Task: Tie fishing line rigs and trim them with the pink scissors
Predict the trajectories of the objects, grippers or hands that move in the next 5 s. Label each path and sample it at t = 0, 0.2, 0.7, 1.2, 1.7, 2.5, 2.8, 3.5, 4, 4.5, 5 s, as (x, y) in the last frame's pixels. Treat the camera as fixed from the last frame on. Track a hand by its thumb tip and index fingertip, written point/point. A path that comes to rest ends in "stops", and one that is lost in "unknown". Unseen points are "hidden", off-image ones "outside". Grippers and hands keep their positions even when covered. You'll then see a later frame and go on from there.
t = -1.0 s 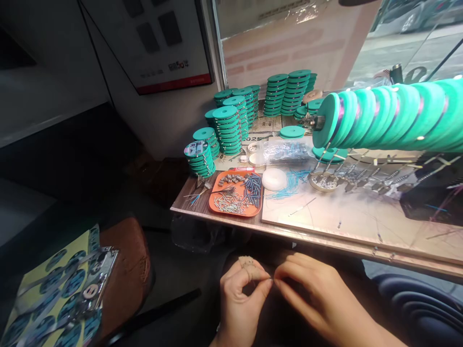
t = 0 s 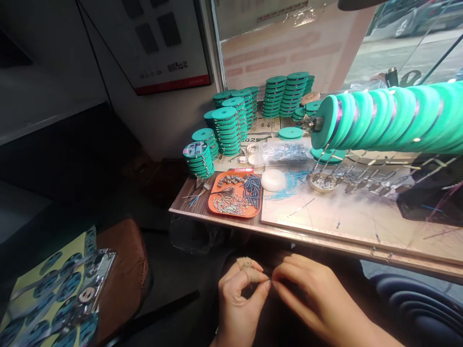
fishing line rig with thin blue sleeve: (271, 280) (271, 279) (270, 280) (270, 279) (269, 279) (270, 280) (270, 276) (278, 267) (276, 262) (271, 257) (267, 248)
left hand: (265, 280)/(269, 286) (264, 280)/(268, 285) (262, 280)/(270, 287) (261, 280)/(270, 287) (259, 277)/(268, 286) (258, 277)/(269, 284) (257, 275)/(266, 285) (267, 265)/(276, 273) (266, 265)/(270, 263) (262, 261)/(267, 256) (262, 244)/(263, 251)
right hand: (278, 279)/(277, 293) (277, 278)/(277, 292) (277, 279)/(277, 293) (277, 279)/(275, 292) (276, 280)/(275, 293) (275, 280)/(274, 291) (279, 271)/(275, 281) (288, 262)/(281, 267) (292, 262)/(291, 270) (284, 258)/(278, 261) (278, 249)/(273, 254)

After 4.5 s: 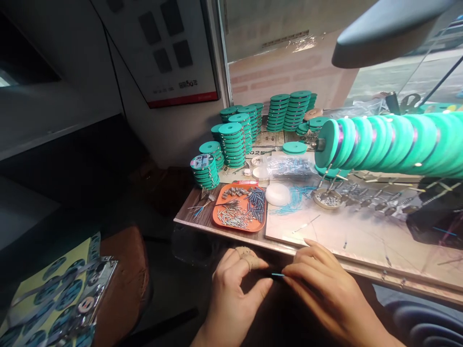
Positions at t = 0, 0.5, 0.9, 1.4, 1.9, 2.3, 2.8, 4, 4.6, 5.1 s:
fishing line rig with thin blue sleeve: (277, 276) (273, 266) (277, 259) (279, 262) (280, 263) (281, 269) (277, 279) (304, 243) (298, 242) (298, 241)
small metal swivel: hidden hidden hidden hidden (245, 216) (249, 249) (261, 272) hidden hidden hidden
left hand: (268, 279)/(273, 274) (267, 261)/(269, 269) (243, 218)/(248, 221) (248, 219)/(251, 222) (240, 216)/(246, 219) (252, 251)/(248, 244) (263, 273)/(250, 257) (242, 281)/(258, 267) (292, 282)/(302, 277) (288, 279)/(299, 273)
right hand: (290, 277)/(284, 280) (284, 267)/(279, 272) (290, 260)/(289, 268) (293, 264)/(293, 273) (293, 267)/(296, 277) (295, 275)/(295, 281) (293, 286)/(290, 292) (315, 242)/(316, 252) (309, 239)/(309, 250) (308, 238)/(309, 249)

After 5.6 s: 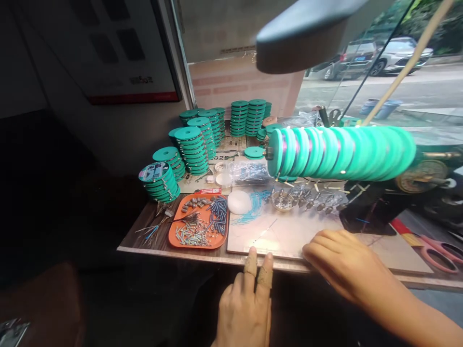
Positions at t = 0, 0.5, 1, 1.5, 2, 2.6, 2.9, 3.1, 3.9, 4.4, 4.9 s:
fishing line rig with thin blue sleeve: (282, 256) (287, 253) (287, 250) (307, 258) (296, 266) (297, 270) (297, 270) (296, 269) (297, 275) (296, 275) (288, 277)
left hand: (253, 292)/(267, 257) (254, 279)/(264, 250) (256, 276)/(265, 249) (291, 288)/(305, 289) (295, 262)/(290, 261) (297, 265)/(291, 268) (304, 270)/(294, 271) (306, 276)/(290, 262) (301, 274)/(297, 277) (299, 275)/(295, 286) (294, 282)/(292, 294)
right hand: (310, 253)/(314, 267) (321, 251)/(325, 267) (324, 250)/(326, 264) (318, 252)/(323, 268) (298, 263)/(301, 284) (305, 265)/(304, 278) (302, 265)/(303, 278) (300, 267)/(301, 278) (301, 269)/(302, 281) (307, 270)/(300, 268) (291, 276)/(286, 282)

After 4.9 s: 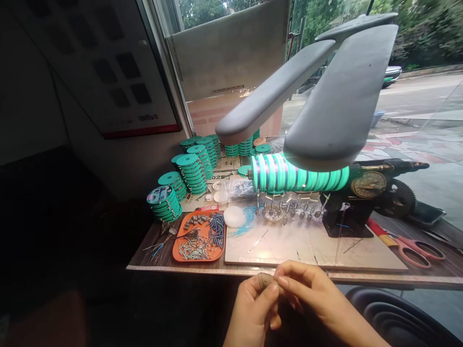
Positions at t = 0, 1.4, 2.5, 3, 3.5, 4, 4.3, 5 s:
fishing line rig with thin blue sleeve: (276, 280) (278, 288) (278, 289) (292, 293) (327, 296) (310, 281) (325, 291) (334, 293)
left hand: (280, 282)/(281, 296) (281, 292)/(284, 300) (282, 293)/(282, 305) (300, 302)/(296, 306) (342, 309)/(335, 309) (312, 284)/(311, 289) (330, 296)/(328, 304) (341, 304)/(339, 308)
right hand: (275, 277)/(276, 286) (276, 280)/(278, 291) (276, 283)/(277, 290) (341, 295)/(339, 297) outside (330, 295)/(311, 272) (328, 288)/(307, 264) (349, 305)/(330, 283)

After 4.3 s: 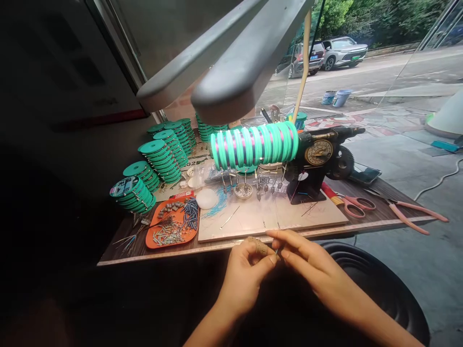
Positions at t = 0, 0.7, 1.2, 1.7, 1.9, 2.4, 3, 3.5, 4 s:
fishing line rig with thin blue sleeve: (277, 254) (286, 254) (272, 254) (269, 242) (276, 244) (291, 251) (302, 257) (275, 250) (274, 237)
left hand: (280, 257)/(279, 263) (289, 261)/(288, 264) (276, 252)/(275, 263) (265, 252)/(281, 243) (274, 256)/(288, 251) (298, 254)/(291, 260) (306, 260)/(302, 265) (280, 248)/(276, 253) (270, 247)/(284, 243)
right hand: (280, 251)/(266, 233) (298, 260)/(285, 246) (268, 245)/(274, 255) (260, 228)/(262, 234) (265, 228)/(267, 236) (284, 264)/(282, 268) (317, 278)/(313, 293) (267, 243)/(270, 248) (260, 220)/(265, 228)

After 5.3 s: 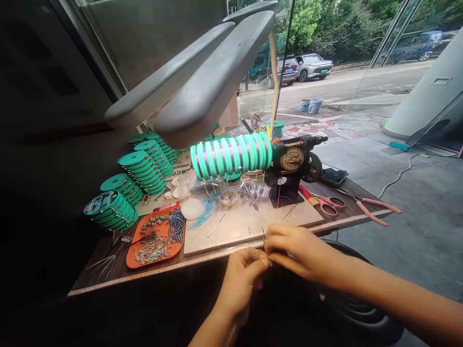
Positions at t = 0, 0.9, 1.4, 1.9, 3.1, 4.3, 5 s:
fishing line rig with thin blue sleeve: (267, 255) (270, 259) (248, 245) (260, 256) (251, 251) (250, 252) (235, 245)
left hand: (274, 259)/(270, 266) (272, 261)/(273, 273) (246, 256)/(256, 254) (264, 264)/(260, 267) (253, 261)/(242, 267) (251, 261)/(242, 268) (237, 258)/(247, 257)
right hand: (274, 252)/(271, 257) (277, 274)/(275, 287) (241, 235)/(246, 244) (273, 277)/(264, 275) (252, 290)/(250, 288) (253, 285)/(248, 282) (220, 241)/(222, 244)

